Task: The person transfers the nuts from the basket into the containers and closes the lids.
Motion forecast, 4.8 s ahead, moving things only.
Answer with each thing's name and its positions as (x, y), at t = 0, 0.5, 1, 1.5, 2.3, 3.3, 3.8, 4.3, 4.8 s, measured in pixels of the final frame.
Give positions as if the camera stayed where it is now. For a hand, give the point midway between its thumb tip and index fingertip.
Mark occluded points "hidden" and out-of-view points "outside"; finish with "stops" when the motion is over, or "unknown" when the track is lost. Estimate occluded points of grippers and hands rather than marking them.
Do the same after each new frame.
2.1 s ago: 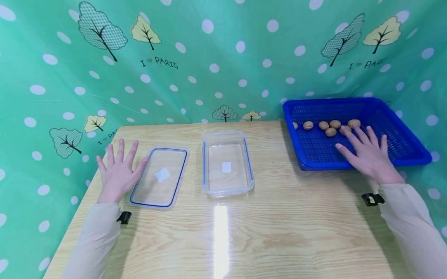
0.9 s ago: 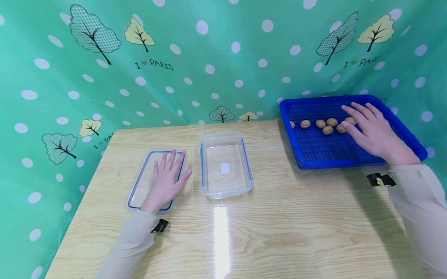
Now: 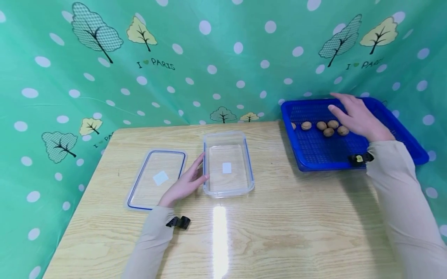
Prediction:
brown walnut: (293, 126) (293, 126) (293, 126) (293, 126) (295, 130) (295, 126) (297, 121) (286, 119) (259, 125)
left hand: (203, 164) (206, 163) (205, 163) (206, 163) (208, 151) stops
right hand: (332, 98) (313, 101) (299, 113) (294, 124) (293, 131) (293, 124) (296, 117) (284, 116) (256, 123)

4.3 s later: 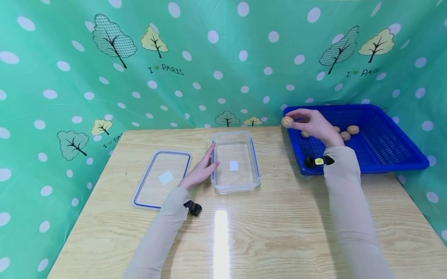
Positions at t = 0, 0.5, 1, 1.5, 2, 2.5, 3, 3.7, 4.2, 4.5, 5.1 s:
brown walnut: (287, 122) (261, 127) (235, 138) (224, 143) (223, 146) stops
right hand: (286, 119) (259, 126) (232, 135) (220, 142) (225, 140) (224, 138) (225, 138) (232, 139) (244, 143) (251, 140) (264, 132)

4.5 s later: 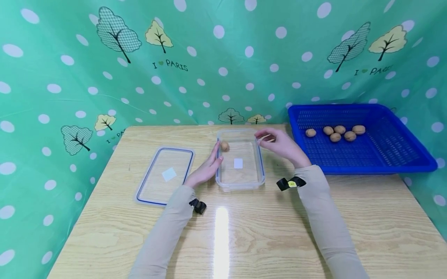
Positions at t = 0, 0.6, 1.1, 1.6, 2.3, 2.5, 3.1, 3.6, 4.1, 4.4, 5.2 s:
right hand: (255, 139) (269, 130) (279, 128) (293, 125) (306, 119) (307, 120) (307, 124) (307, 127) (302, 137) (302, 141) (304, 124)

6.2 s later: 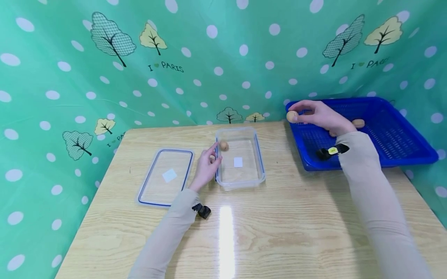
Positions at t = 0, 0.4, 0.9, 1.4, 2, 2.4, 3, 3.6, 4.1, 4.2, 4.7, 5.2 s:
brown walnut: (292, 116) (282, 121) (266, 129) (255, 133) (243, 132) (235, 134) (235, 134) (245, 147) stops
right hand: (291, 113) (280, 119) (263, 127) (252, 132) (240, 131) (233, 132) (231, 132) (236, 128) (240, 128) (242, 128) (253, 124) (275, 117)

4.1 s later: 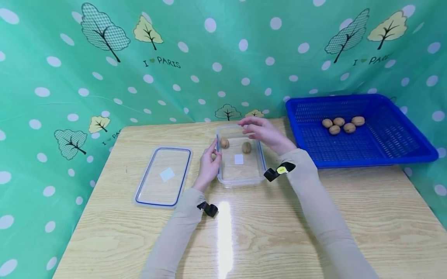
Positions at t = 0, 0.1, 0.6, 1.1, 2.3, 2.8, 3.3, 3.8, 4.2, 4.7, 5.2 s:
brown walnut: (334, 129) (334, 129) (334, 129) (334, 129) (334, 129) (334, 129) (334, 129) (329, 132) (327, 127) (322, 119) (315, 118)
right hand: (239, 126) (241, 127) (253, 123) (275, 115) (323, 111) (338, 113) (333, 121) (326, 131) (325, 126) (320, 117) (314, 115)

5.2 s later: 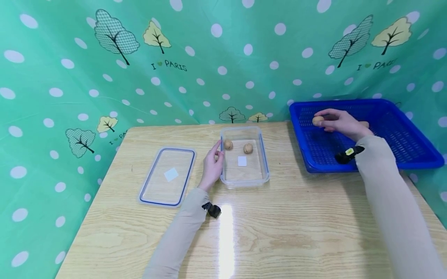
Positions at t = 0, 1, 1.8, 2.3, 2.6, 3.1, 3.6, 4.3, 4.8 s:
brown walnut: (318, 121) (298, 117) (273, 123) (256, 127) (250, 131) (242, 132) (239, 135) (245, 140) (245, 140)
right hand: (318, 118) (297, 114) (270, 121) (252, 126) (246, 129) (238, 131) (236, 134) (238, 133) (244, 129)

